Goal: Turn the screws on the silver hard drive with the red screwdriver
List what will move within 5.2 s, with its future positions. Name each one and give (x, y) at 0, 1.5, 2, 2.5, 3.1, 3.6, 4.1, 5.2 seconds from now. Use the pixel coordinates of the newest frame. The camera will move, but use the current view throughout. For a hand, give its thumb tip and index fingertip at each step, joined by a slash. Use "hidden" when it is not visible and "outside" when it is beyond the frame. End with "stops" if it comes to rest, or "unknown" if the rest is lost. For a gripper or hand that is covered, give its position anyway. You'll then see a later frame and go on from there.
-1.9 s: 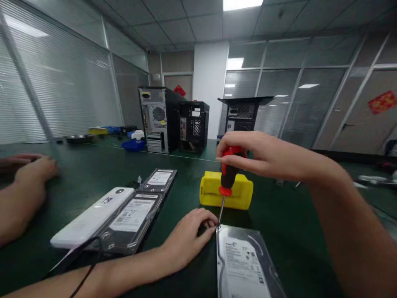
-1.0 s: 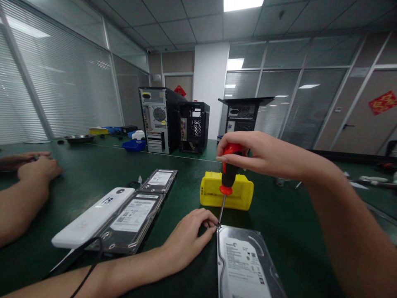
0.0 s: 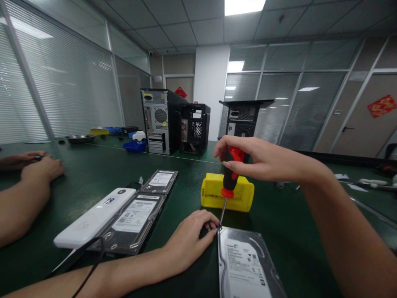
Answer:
left hand: (215, 231)/(221, 230) (214, 232)/(221, 230) (214, 232)/(221, 230) (214, 233)/(221, 230) (213, 233)/(220, 230) (214, 232)/(221, 231) (217, 231)/(217, 241) (223, 227)/(220, 226)
right hand: (224, 167)/(216, 161) (219, 174)/(215, 167) (220, 179)/(213, 166) (226, 178)/(217, 159) (237, 172)/(221, 152) (212, 175)/(211, 166) (221, 164)/(211, 150) (226, 165)/(220, 160)

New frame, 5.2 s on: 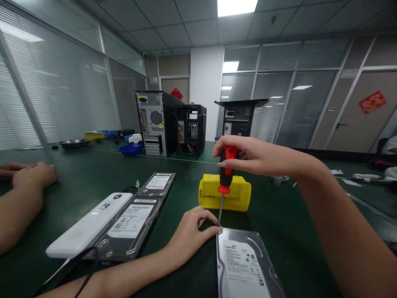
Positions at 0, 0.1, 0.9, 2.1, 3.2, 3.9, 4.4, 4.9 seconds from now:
left hand: (220, 229)/(218, 227) (221, 228)/(218, 230) (220, 226)/(220, 230) (212, 228)/(219, 229) stops

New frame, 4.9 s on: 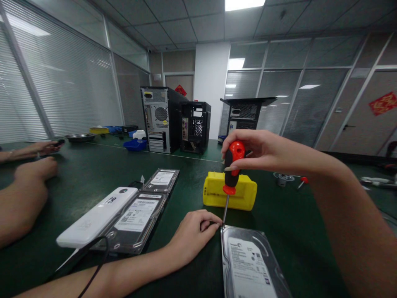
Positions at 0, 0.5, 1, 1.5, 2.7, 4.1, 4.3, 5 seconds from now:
right hand: (230, 169)/(223, 155) (231, 169)/(223, 156) (230, 168)/(223, 156) (230, 170)/(223, 155) (223, 164)/(222, 158) (226, 162)/(216, 152) (229, 167)/(215, 154) (225, 167)/(219, 158)

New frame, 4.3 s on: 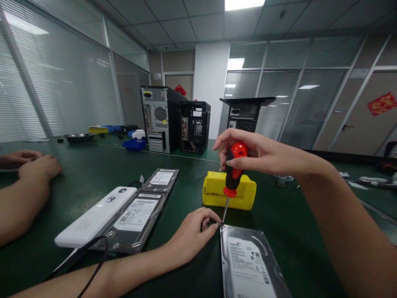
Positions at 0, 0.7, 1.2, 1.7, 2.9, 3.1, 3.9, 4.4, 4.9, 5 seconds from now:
red and black screwdriver: (233, 180) (230, 178) (232, 180) (232, 182) (253, 166) (253, 166) (257, 166) (259, 168) (249, 175) (247, 177)
left hand: (216, 225)/(221, 225) (217, 224)/(221, 226) (218, 224)/(224, 226) (216, 226)/(224, 227) (221, 226)/(225, 230) stops
right hand: (228, 166)/(214, 153) (225, 166)/(218, 157) (234, 168)/(220, 157) (234, 173)/(219, 165) (264, 153)/(249, 144) (265, 153)/(248, 144) (267, 155)/(250, 146) (272, 155)/(254, 146) (256, 165)/(239, 157) (254, 167)/(237, 159)

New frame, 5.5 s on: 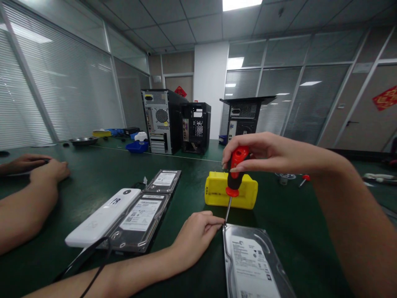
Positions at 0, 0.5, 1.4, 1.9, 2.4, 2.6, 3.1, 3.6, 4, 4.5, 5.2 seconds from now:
red and black screwdriver: (234, 181) (234, 179) (231, 179) (232, 179) (227, 179) (231, 175) (235, 173) (233, 173) (231, 174) (233, 177) (235, 178)
left hand: (219, 223)/(230, 227) (219, 223)/(229, 224) (219, 226)/(227, 225) (219, 225)/(227, 226) (220, 225)/(227, 226) (222, 226)/(228, 227) (230, 226)/(231, 228) (230, 224)/(228, 228) (227, 224)/(231, 227) (223, 222)/(229, 226) (224, 221)/(229, 226)
right hand: (239, 172)/(225, 165) (237, 168)/(224, 163) (236, 166)/(226, 161) (235, 169)/(223, 161) (219, 171)/(218, 160) (220, 164)/(225, 156) (222, 150)/(235, 151) (218, 147)/(232, 150) (216, 151)/(226, 151) (226, 160)/(224, 158) (228, 163)/(228, 160)

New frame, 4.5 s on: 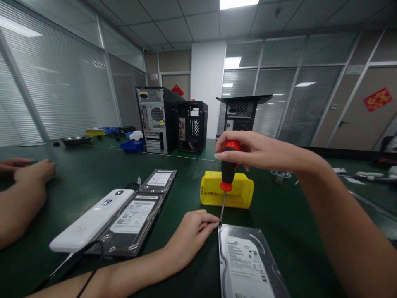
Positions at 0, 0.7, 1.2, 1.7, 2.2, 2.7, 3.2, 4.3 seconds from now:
left hand: (218, 223)/(224, 226) (219, 222)/(224, 227) (215, 226)/(223, 212) (229, 229)/(228, 214) (225, 227)/(229, 217) (217, 228)/(224, 211) stops
right hand: (220, 159)/(219, 156) (222, 162)/(223, 159) (212, 163)/(215, 160) (211, 159)/(210, 157) (214, 161)/(213, 159) (216, 161)/(212, 158) (217, 162)/(213, 159) (219, 159)/(211, 156)

